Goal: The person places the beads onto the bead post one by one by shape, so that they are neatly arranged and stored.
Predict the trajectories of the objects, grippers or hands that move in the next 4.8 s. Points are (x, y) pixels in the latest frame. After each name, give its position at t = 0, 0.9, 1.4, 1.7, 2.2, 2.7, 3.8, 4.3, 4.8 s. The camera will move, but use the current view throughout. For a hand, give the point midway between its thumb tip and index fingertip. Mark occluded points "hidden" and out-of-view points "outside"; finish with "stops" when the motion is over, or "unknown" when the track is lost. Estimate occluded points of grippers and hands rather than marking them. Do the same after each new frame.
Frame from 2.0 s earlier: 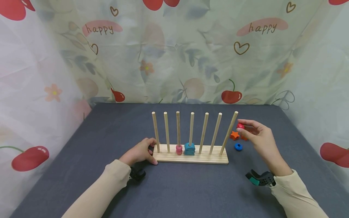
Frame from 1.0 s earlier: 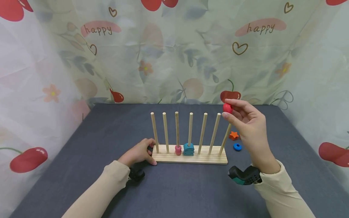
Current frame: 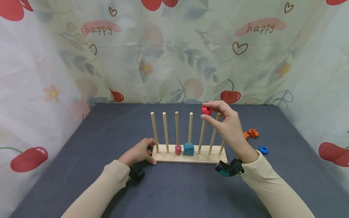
red round bead: (206, 111) (205, 116) (204, 121) (203, 127) (202, 136) (200, 145) (199, 151) stops
right hand: (202, 111) (200, 115) (202, 119) (201, 125) (199, 134) (199, 142) (198, 148) stops

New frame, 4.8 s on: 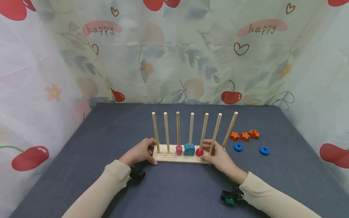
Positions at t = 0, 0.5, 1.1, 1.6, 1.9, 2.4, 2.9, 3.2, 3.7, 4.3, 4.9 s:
blue round bead: (238, 148) (238, 148) (238, 148) (238, 148) (238, 147) (238, 147) (238, 145) (238, 139) (240, 122) (244, 110) (223, 112)
right hand: (200, 147) (210, 152) (229, 145) (236, 141) (234, 143) (233, 144) (233, 143) (232, 137) (234, 120) (239, 110) (218, 112)

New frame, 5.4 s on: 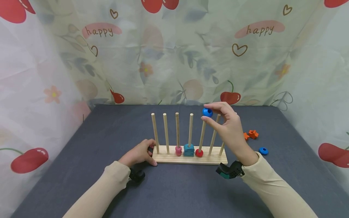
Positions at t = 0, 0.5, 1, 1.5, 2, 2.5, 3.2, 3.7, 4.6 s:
blue round bead: (207, 113) (205, 117) (203, 127) (202, 138) (200, 147) (199, 150) stops
right hand: (204, 113) (203, 114) (202, 124) (200, 135) (198, 144) (197, 147) (197, 147) (205, 150) (247, 140)

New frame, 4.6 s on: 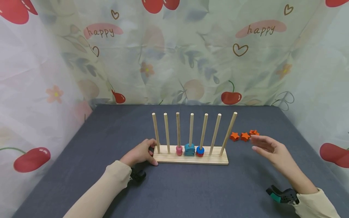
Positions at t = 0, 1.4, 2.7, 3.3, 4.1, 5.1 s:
blue round bead: hidden (264, 151) (246, 139) (246, 119) (218, 107) (207, 114)
right hand: (248, 140) (257, 147) (238, 136) (239, 117) (215, 106) (206, 113)

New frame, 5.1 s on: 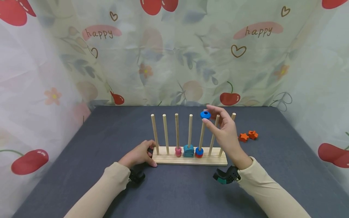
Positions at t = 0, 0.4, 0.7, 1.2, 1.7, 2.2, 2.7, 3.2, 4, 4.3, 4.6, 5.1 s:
blue round bead: (206, 115) (204, 122) (203, 129) (201, 141) (200, 148) stops
right hand: (204, 114) (204, 119) (203, 126) (200, 138) (200, 145) (200, 145) (200, 147) (208, 153) (235, 139) (244, 129) (250, 126) (248, 131)

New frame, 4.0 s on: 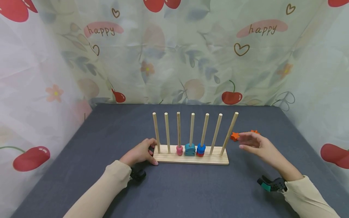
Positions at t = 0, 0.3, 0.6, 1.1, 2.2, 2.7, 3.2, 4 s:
orange star bead: (255, 131) (255, 131) (255, 131) (255, 134) (249, 114) (247, 106) (232, 105) (224, 110)
right hand: (236, 139) (246, 128) (252, 126) (250, 131) (246, 112) (244, 104) (230, 105) (221, 108)

